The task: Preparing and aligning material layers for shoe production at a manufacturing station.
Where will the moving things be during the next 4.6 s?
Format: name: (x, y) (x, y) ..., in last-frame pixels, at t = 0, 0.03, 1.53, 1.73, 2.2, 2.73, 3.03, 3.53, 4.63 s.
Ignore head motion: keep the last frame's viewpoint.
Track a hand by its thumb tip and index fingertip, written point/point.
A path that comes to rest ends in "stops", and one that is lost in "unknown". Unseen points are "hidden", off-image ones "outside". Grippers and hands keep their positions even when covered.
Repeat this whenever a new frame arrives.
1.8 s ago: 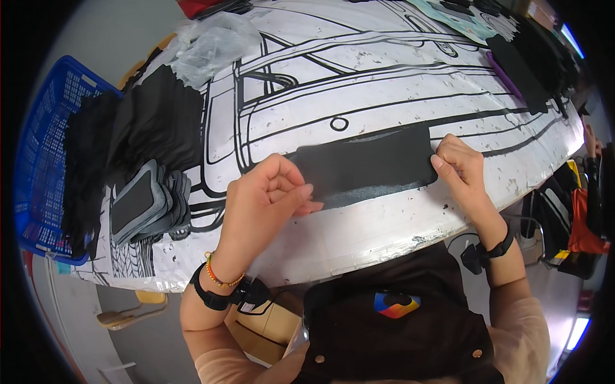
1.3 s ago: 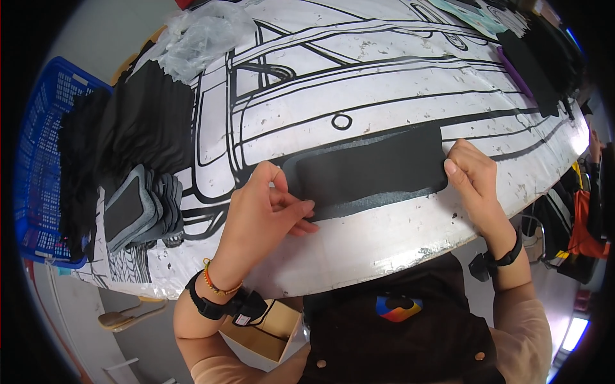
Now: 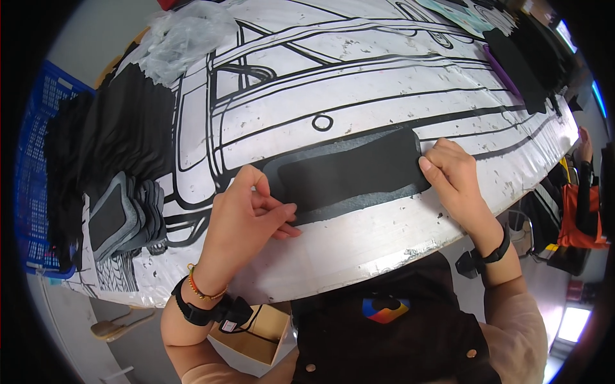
black fabric piece: (350, 171) (350, 171) (346, 175) (345, 175) (349, 185) stops
left hand: (289, 207)/(265, 197) (290, 206)/(265, 198) (272, 170)/(254, 176) (244, 151)/(235, 151) (312, 204)/(323, 164) (313, 203)/(323, 165) (312, 205)/(324, 168) (311, 203)/(320, 168) (437, 154)/(522, 144)
right hand: (423, 162)/(434, 173) (423, 162)/(433, 173) (417, 164)/(427, 170) (418, 164)/(426, 170) (415, 164)/(424, 169) (354, 201)/(346, 167) (362, 192)/(349, 165) (366, 154)/(363, 138) outside

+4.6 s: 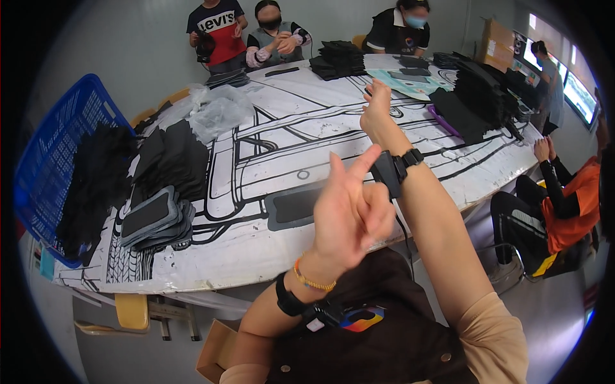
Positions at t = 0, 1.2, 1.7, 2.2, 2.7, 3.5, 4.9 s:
left hand: (320, 154)/(386, 149) (397, 191)/(381, 175) (376, 185)/(373, 174) (368, 187)/(369, 179) (378, 198)/(375, 186) (392, 226)/(371, 190) (333, 226)/(330, 216)
right hand: (372, 85)/(372, 78) (328, 73)/(335, 55) (309, 79)/(309, 61) (296, 104)/(281, 97) (309, 92)/(305, 85) (358, 83)/(351, 75) (366, 146)/(355, 147)

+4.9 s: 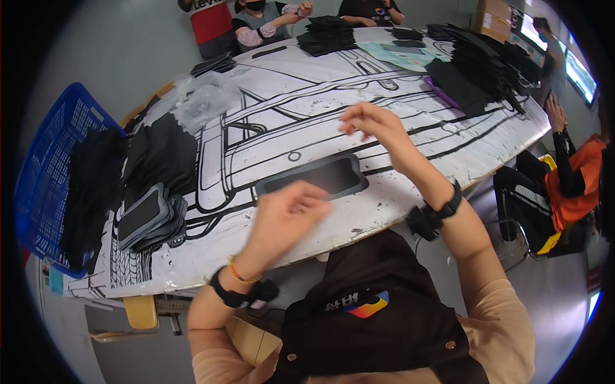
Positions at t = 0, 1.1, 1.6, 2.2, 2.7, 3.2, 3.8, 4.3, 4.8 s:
black fabric piece: (315, 178) (315, 178) (315, 178) (315, 178) (315, 178) (315, 178) (315, 178) (291, 249) (149, 222)
grey rounded pad: (313, 178) (313, 178) (313, 178) (313, 178) (313, 178) (313, 178) (313, 178) (291, 251) (150, 225)
left hand: (326, 210)/(323, 199) (294, 222)/(287, 192) (295, 231)/(285, 204) (243, 170)/(257, 181) (277, 202)/(283, 196) (292, 220)/(296, 210) (297, 261)/(289, 227) (244, 271)/(252, 256) (129, 256)/(122, 245)
right hand: (355, 122)/(344, 123) (345, 193)/(334, 178) (363, 195)/(352, 189) (376, 180)/(366, 183) (366, 181)/(355, 167) (355, 200)/(345, 185) (345, 198)/(334, 186) (341, 200)/(331, 189) (355, 194)/(345, 186)

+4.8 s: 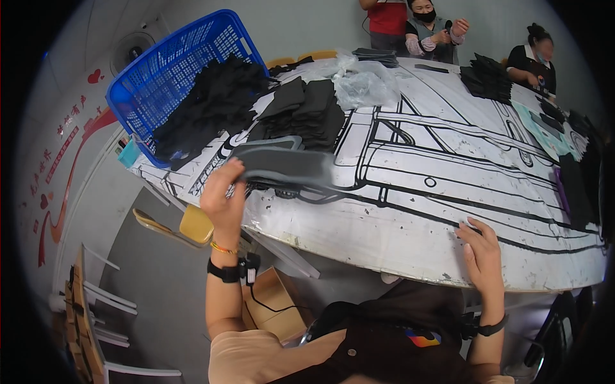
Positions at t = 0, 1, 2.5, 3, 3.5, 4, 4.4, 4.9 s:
black fabric piece: (283, 164) (259, 154) stops
grey rounded pad: (283, 167) (260, 156) stops
left hand: (242, 180)/(243, 168) (385, 200)/(398, 189) (389, 169)/(396, 169) (386, 166)/(392, 165) (383, 161)/(386, 161) (391, 164)/(393, 164) stops
right hand: (467, 245)/(461, 234) (463, 247)/(459, 236) (476, 179)/(463, 186) stops

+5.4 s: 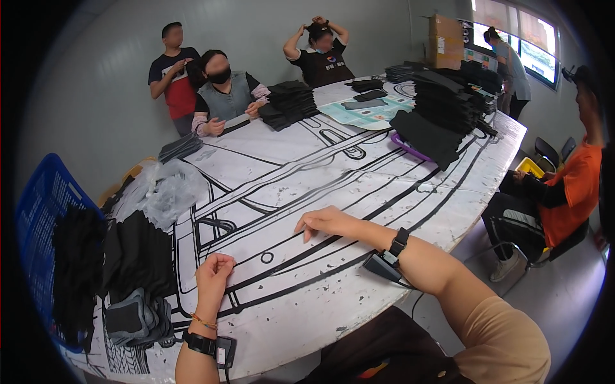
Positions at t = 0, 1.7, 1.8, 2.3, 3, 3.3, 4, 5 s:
left hand: (230, 263)/(232, 262) (242, 271)/(236, 262) (255, 276)/(236, 245) unknown
right hand: (304, 220)/(299, 232) (307, 235)/(299, 235) (300, 238)/(290, 225) (547, 132)/(522, 46) (301, 210)/(287, 216) (299, 230)/(290, 233) (297, 239)/(290, 242) (297, 242)/(290, 245)

